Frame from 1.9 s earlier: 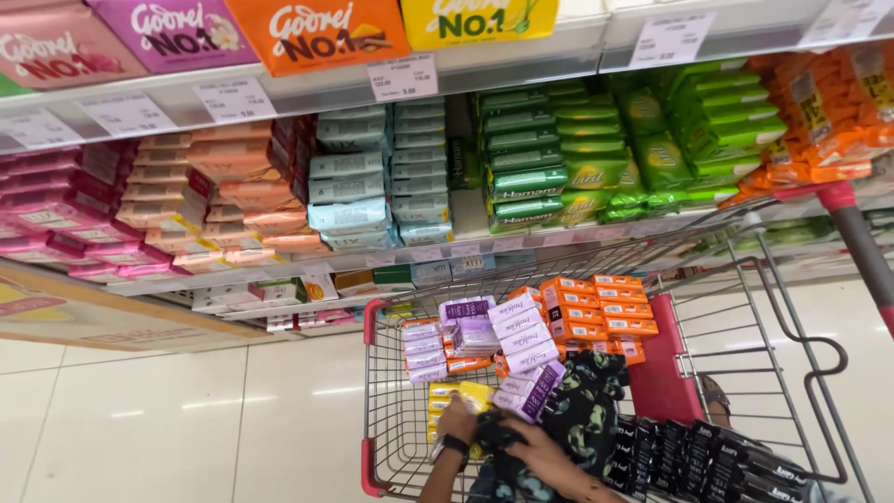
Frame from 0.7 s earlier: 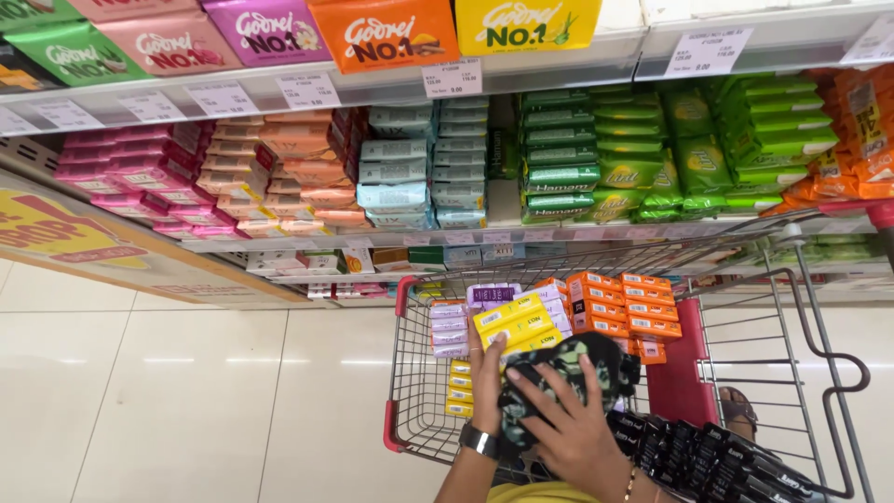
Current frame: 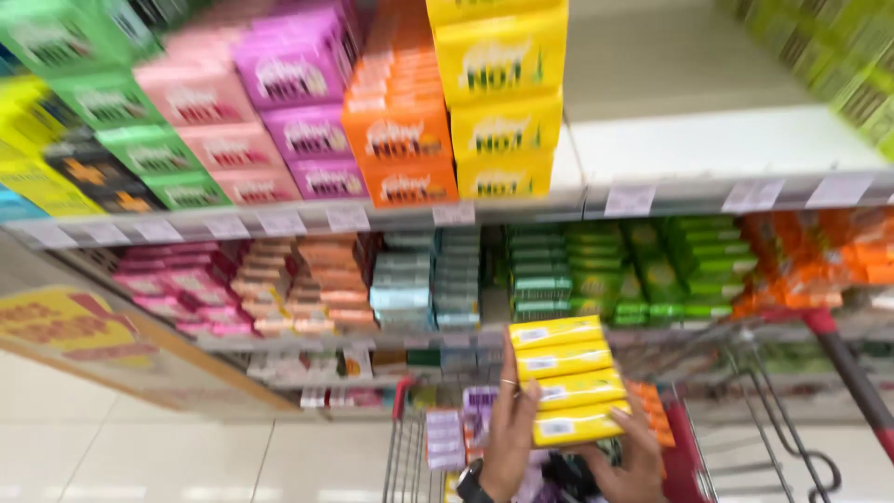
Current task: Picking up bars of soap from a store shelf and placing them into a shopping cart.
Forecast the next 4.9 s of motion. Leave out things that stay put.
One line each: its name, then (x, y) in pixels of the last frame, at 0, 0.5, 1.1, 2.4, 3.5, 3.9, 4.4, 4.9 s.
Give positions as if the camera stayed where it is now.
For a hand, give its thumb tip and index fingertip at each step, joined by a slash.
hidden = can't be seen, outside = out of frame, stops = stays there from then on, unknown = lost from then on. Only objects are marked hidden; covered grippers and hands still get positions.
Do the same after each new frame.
yellow soap multipack: (566, 380) (628, 162) (609, 120) hidden hidden hidden hidden (602, 92)
yellow soap multipack: (462, 485) (462, 485) (462, 485) (462, 485) (472, 499) (464, 476) outside (532, 434)
black patterned cloth: (570, 475) hidden hidden (593, 450) outside (545, 499) (534, 466) (573, 483)
left hand: (538, 387)/(509, 333) (598, 214)/(563, 157) (595, 227)/(587, 183) outside/(517, 472) outside (472, 491)/(440, 484) (523, 498)/(508, 453) (518, 439)/(491, 406)
right hand: (571, 439)/(619, 400) (608, 227)/(652, 178) (606, 208)/(608, 165) (561, 478)/(564, 446) outside (526, 496)/(528, 494) (512, 465)/(505, 426) outside/(584, 467)

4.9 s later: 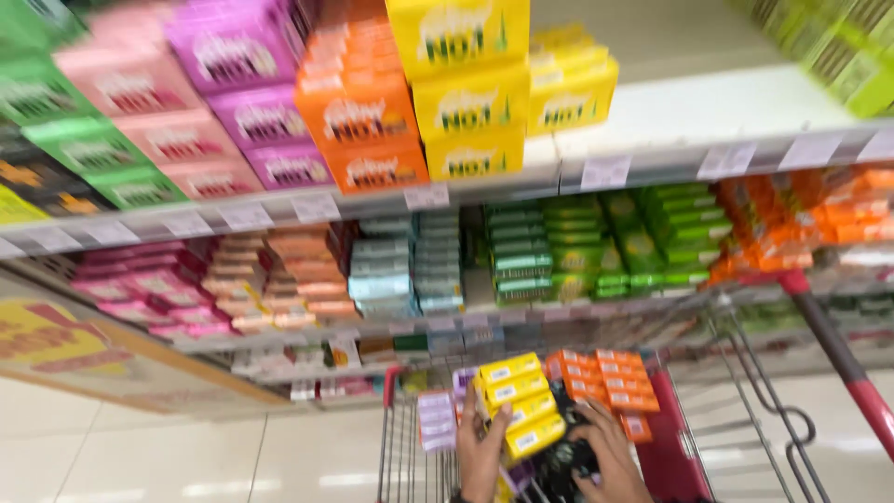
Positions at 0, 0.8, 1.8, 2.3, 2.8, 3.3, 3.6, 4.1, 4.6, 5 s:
yellow soap multipack: (518, 405) (589, 148) (544, 109) (565, 118) stops
yellow soap multipack: (498, 480) (498, 480) (498, 480) (498, 480) (498, 480) (498, 492) (499, 499) outside (478, 496) (452, 481)
black patterned cloth: (562, 447) hidden hidden (564, 416) (558, 411) (539, 464) (522, 482) (538, 493) outside (522, 485)
purple soap multipack: (520, 446) (520, 446) (520, 446) (520, 446) (531, 449) (524, 467) (520, 478) stops
left hand: (505, 411)/(478, 382) (603, 215)/(524, 140) (552, 209)/(536, 159) (546, 271)/(539, 221) (541, 483)/(507, 429) (511, 480)/(502, 441) (477, 484)/(469, 468) outside/(495, 499) outside (463, 495)/(435, 484)
right hand: (570, 470)/(570, 431) (596, 201)/(611, 138) (556, 180)/(558, 137) (551, 263)/(552, 225) (555, 441)/(558, 406) (529, 477)/(529, 463) outside outside outside outside

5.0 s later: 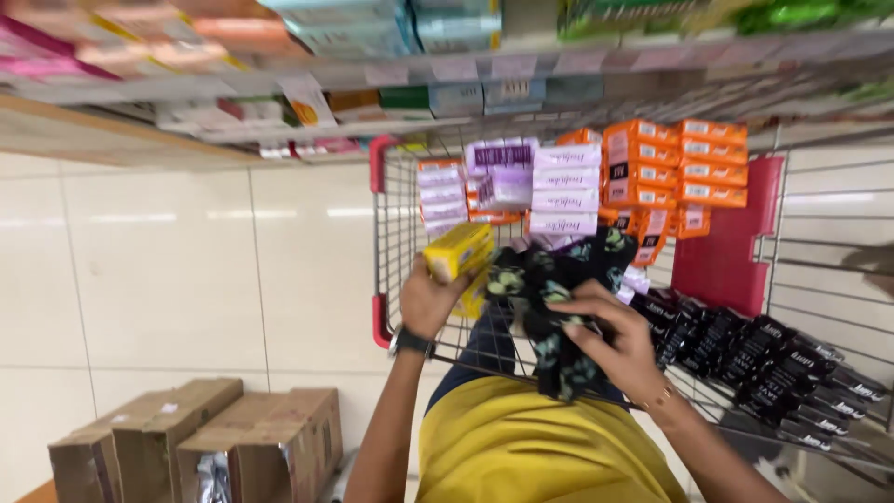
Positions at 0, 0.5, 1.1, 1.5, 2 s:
yellow soap multipack: (461, 260) (476, 312) (551, 269) (672, 324) hidden
black patterned cloth: (562, 296) (504, 358) (632, 325) (800, 346) (800, 346)
left hand: (473, 277)/(441, 262) (480, 305)/(483, 272) (512, 242)/(512, 220) (578, 255)/(578, 204) unknown
right hand: (561, 330)/(546, 309) (489, 370)/(474, 294) (569, 319)/(590, 281) (606, 312)/(673, 248) unknown

